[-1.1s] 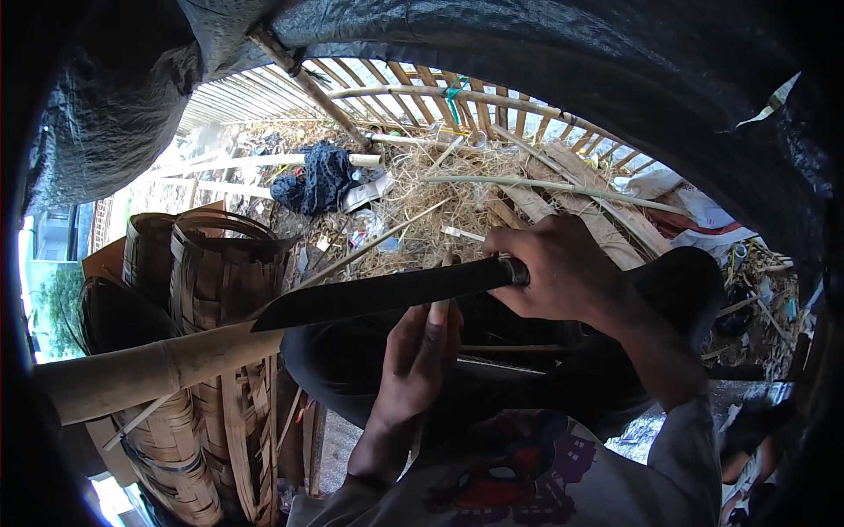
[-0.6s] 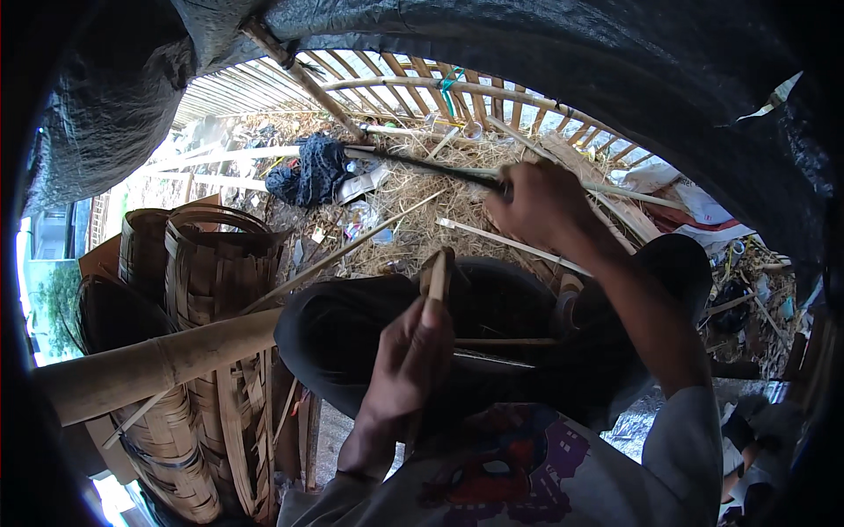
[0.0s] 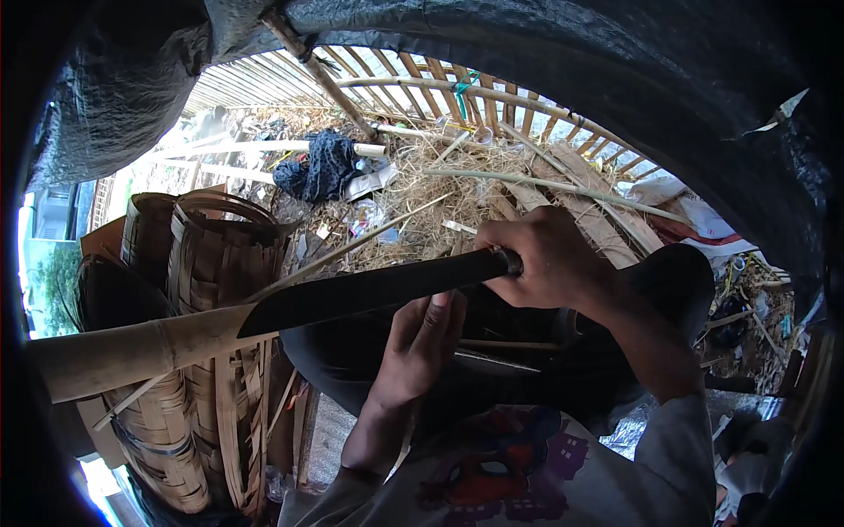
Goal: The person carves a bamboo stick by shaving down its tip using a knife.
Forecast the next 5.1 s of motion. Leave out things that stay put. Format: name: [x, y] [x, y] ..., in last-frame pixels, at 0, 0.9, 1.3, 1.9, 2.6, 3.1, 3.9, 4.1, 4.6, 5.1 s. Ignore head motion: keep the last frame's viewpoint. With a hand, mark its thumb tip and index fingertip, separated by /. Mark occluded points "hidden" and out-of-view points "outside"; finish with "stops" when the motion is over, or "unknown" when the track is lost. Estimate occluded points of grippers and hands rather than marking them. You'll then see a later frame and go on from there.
large dark-bladed knife: [389, 286] [395, 187] [374, 258] [372, 271] [442, 140] [362, 281] [369, 267] [372, 265] [376, 260] [463, 140]
short pointed bamboo stick: [440, 316] [432, 301] [450, 302] [454, 307] [432, 300] [437, 311] [447, 307] [446, 304] [451, 303] [418, 297]
left hand: [442, 288]/[457, 322] [425, 282]/[452, 305] [453, 291]/[463, 306] [466, 301]/[474, 288] [435, 289]/[442, 310] [435, 288]/[451, 313] [463, 307]/[463, 273] [463, 303]/[460, 267] [462, 304]/[452, 268] [424, 299]/[414, 261]
right hand: [490, 269]/[494, 254] [494, 242]/[502, 230] [478, 274]/[482, 250] [483, 276]/[487, 247] [514, 198]/[531, 193] [468, 287]/[475, 254] [474, 282]/[484, 247] [474, 279]/[484, 247] [482, 268]/[499, 245] [526, 192]/[543, 197]

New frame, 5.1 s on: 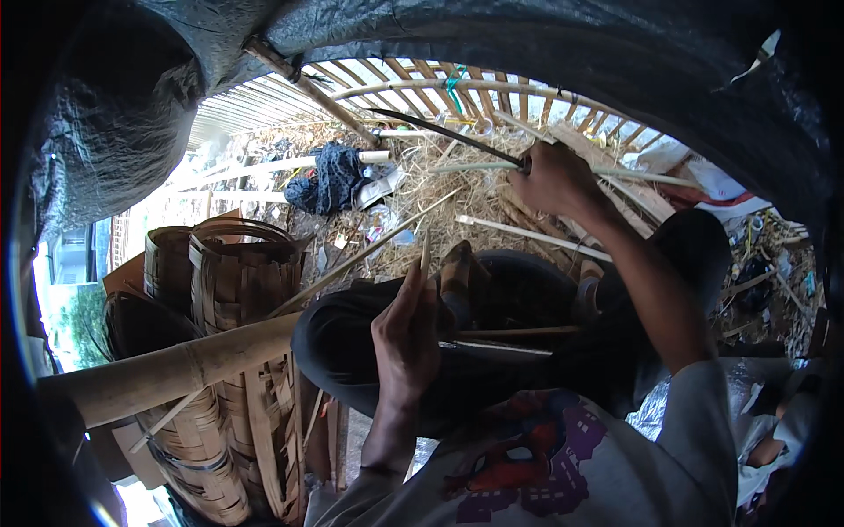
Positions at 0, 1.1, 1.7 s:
large dark-bladed knife: [451, 134] [429, 127] [352, 261]
left hand: [426, 294]/[413, 259] [408, 294]/[394, 263] [430, 297]/[416, 263]
right hand: [521, 177]/[539, 179] [513, 170]/[528, 168] [469, 242]/[488, 225]

